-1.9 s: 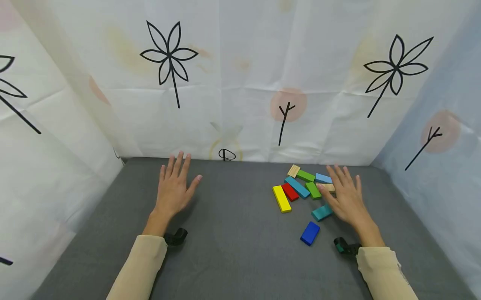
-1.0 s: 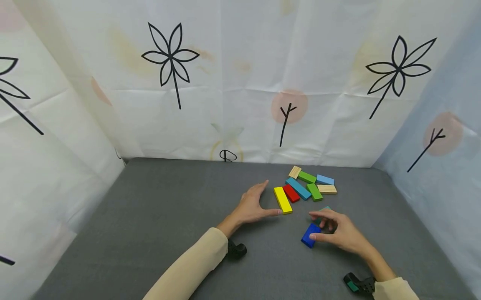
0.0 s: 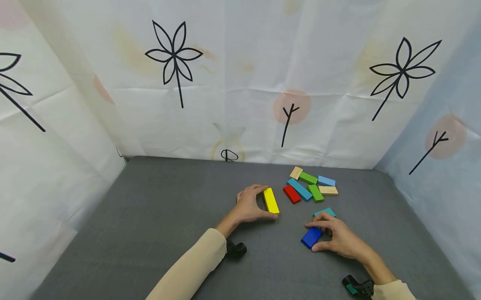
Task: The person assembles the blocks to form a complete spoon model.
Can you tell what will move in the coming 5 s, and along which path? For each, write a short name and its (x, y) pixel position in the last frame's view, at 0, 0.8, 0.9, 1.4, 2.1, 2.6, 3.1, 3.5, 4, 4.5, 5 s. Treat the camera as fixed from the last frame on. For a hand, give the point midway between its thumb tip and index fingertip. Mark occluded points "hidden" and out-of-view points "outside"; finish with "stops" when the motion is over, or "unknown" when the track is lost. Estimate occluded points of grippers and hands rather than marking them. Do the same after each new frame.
yellow wooden block: (271, 201) (244, 211) stops
dark blue wooden block: (312, 238) (297, 224) (293, 218) (269, 192) (257, 185) (252, 189) (249, 191) stops
left hand: (272, 202) (245, 213) (245, 212) (246, 209) (246, 208) (245, 208) (245, 208) (246, 208) (245, 206) (244, 200) unknown
right hand: (308, 239) (296, 225) (293, 219) (270, 195) (257, 188) (254, 190) (251, 191) (251, 192) (251, 192) (256, 189) (283, 190)

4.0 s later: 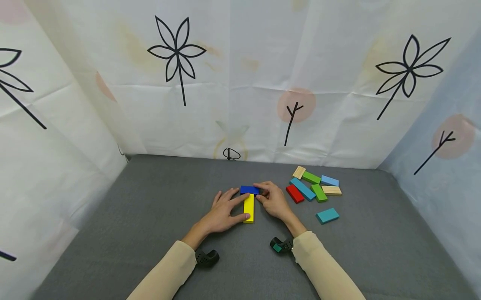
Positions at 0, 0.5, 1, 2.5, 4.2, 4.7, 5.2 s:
red wooden block: (295, 193) (295, 193) (295, 193) (291, 197) (249, 229) (249, 232) (249, 233)
right hand: (254, 191) (259, 189) (286, 189) (289, 198) (244, 231) stops

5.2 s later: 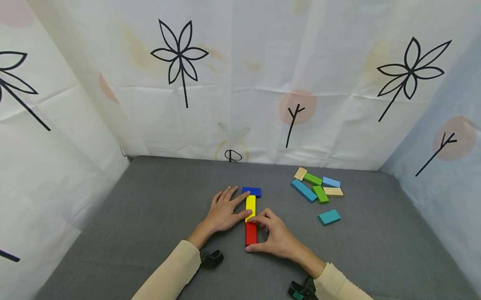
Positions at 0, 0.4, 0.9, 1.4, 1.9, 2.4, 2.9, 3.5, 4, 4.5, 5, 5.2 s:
right hand: (245, 236) (245, 237) (246, 235) (245, 236) (245, 236) (245, 236) (246, 235) (271, 219) (292, 215) (317, 217) (323, 221) (317, 218)

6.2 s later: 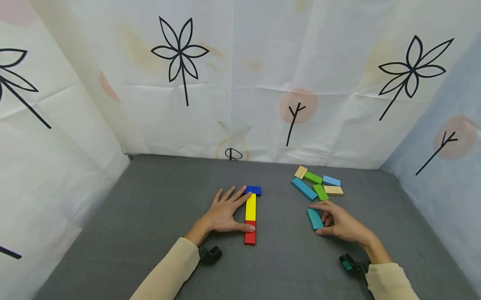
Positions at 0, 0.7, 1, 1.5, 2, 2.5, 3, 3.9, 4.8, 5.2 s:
short teal wooden block: (315, 219) (289, 222) (272, 234) (253, 254) stops
right hand: (312, 220) (285, 224) (267, 236) (248, 256) (245, 257) (243, 259) (242, 257) stops

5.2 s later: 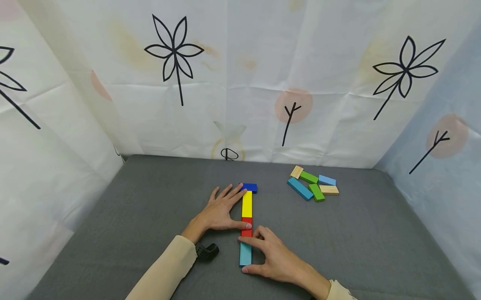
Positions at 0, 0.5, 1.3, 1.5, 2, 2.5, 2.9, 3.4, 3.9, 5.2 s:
right hand: (238, 256) (238, 256) (238, 256) (239, 257) (251, 253) (264, 233) (294, 194) (304, 191) stops

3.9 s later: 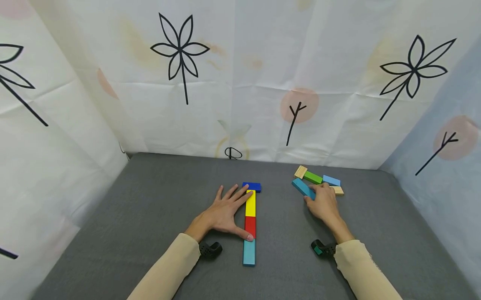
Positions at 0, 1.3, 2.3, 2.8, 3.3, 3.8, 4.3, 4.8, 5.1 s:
long teal-blue wooden block: (304, 188) (303, 189) (303, 189) (297, 186) (269, 175) (255, 177) (252, 178) stops
right hand: (308, 192) (306, 193) (306, 192) (299, 187) (272, 178) (258, 177) stops

